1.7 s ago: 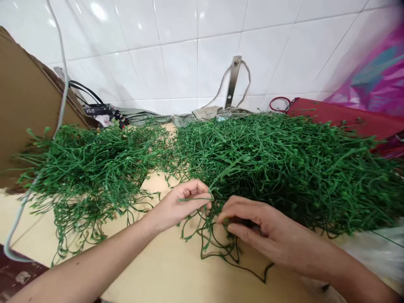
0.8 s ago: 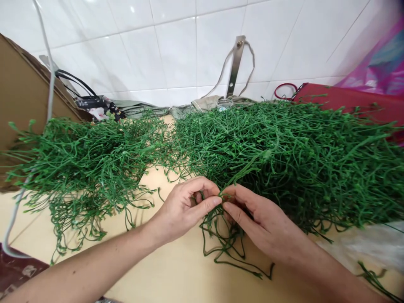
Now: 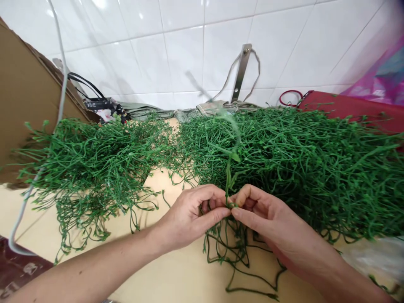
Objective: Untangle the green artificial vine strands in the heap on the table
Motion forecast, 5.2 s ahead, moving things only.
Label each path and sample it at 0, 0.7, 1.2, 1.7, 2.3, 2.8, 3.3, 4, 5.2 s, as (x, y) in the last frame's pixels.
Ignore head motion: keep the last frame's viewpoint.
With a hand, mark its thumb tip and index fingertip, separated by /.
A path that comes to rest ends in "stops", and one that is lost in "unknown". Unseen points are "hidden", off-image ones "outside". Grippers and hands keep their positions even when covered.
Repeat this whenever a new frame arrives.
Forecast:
green artificial vine sprig: (229, 200) (230, 199) (226, 200) (228, 200) (229, 219) (203, 179) (194, 164) (207, 178) (198, 173)
left hand: (231, 210)/(224, 213) (225, 220)/(222, 214) (222, 213)/(223, 208) (238, 204)/(222, 210) (233, 227)/(215, 230) (209, 181)/(192, 204) (199, 164)/(193, 180) (219, 187)/(208, 189) (209, 171)/(201, 181)
right hand: (228, 207)/(237, 209) (240, 215)/(224, 211) (234, 206)/(227, 206) (235, 215)/(226, 223) (229, 233)/(229, 253) (245, 233)/(248, 275) unknown

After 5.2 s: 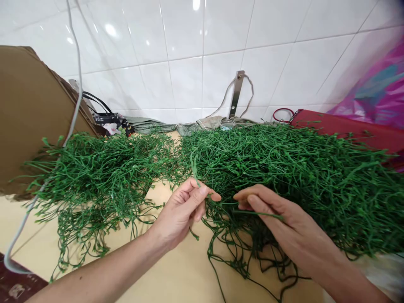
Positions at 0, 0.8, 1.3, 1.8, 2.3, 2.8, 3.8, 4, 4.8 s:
green artificial vine sprig: (199, 187) (220, 196) (221, 199) (245, 225) (263, 232) (228, 209) hidden hidden hidden
left hand: (209, 185)/(202, 195) (226, 204)/(219, 220) (228, 204)/(220, 219) (237, 234)/(226, 246) (239, 231)/(247, 231) (234, 220)/(241, 210) unknown
right hand: (245, 197)/(237, 205) (232, 244)/(221, 257) (228, 240)/(234, 246) (263, 216)/(237, 202) (265, 204)/(242, 181) (251, 204)/(235, 194) (249, 205)/(235, 197) (250, 205)/(235, 197) (252, 204)/(237, 192)

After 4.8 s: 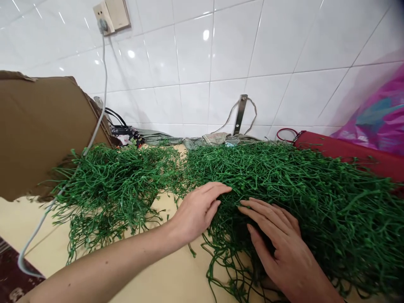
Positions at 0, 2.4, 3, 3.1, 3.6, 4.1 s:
green artificial vine strands: hidden (206, 117) (229, 134) (238, 142) (250, 140) (258, 137)
left hand: (219, 201)/(234, 193) (212, 78)/(221, 88) (209, 96)/(215, 135) (228, 118)/(226, 137) (249, 132)/(242, 143) (252, 129)/(247, 143)
right hand: (254, 223)/(239, 210) (298, 115)/(291, 85) (261, 133)/(253, 141) (260, 134)/(252, 143) (277, 118)/(266, 127) (263, 129)/(258, 136)

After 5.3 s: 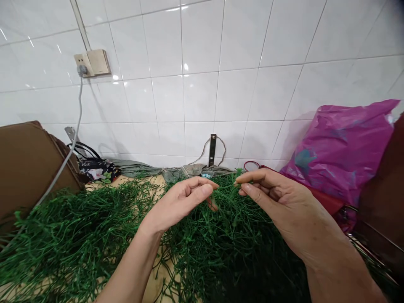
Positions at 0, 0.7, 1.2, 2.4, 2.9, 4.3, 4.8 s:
green artificial vine strands: (225, 192) (220, 190) (224, 194) (225, 193) (230, 195) (212, 199) (206, 212)
left hand: (214, 188)/(220, 191) (203, 179)/(199, 185) (212, 188)/(203, 198) (214, 188)/(215, 188) (221, 195)/(220, 200) (205, 197)/(203, 205) (203, 215)/(198, 225)
right hand: (241, 185)/(235, 182) (243, 183)/(243, 171) (225, 189)/(218, 184) (239, 186)/(232, 194) (240, 184)/(236, 188) (221, 192)/(221, 194) (214, 205)/(211, 207)

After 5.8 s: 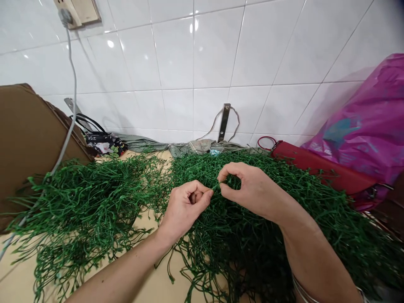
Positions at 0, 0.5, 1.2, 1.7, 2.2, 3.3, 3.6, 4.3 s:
left hand: (211, 191)/(208, 200) (213, 188)/(205, 201) (209, 188)/(207, 196) (210, 191)/(208, 198) (211, 191)/(208, 202) (212, 187)/(207, 196) (214, 190)/(213, 192) (207, 185)/(210, 188)
right hand: (224, 184)/(222, 186) (279, 162)/(275, 162) (224, 184)/(221, 190) (213, 200)/(209, 184) (220, 185)/(217, 189) (217, 189)/(215, 195) (220, 184)/(219, 191) (218, 178)/(220, 187)

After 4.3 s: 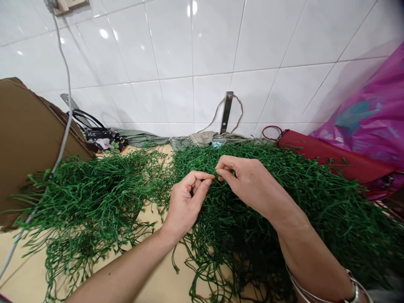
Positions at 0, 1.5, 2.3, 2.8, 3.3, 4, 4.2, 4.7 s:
green artificial vine strands: (216, 178) (214, 184) (206, 190) (211, 190) (230, 208) (209, 186) (215, 180) (219, 177)
left hand: (209, 178)/(213, 181) (211, 188)/(205, 203) (204, 176)/(211, 194) (211, 183)/(215, 208) (235, 218)/(218, 238) (204, 171)/(211, 178) (221, 186)/(215, 183) (221, 185)/(211, 194)

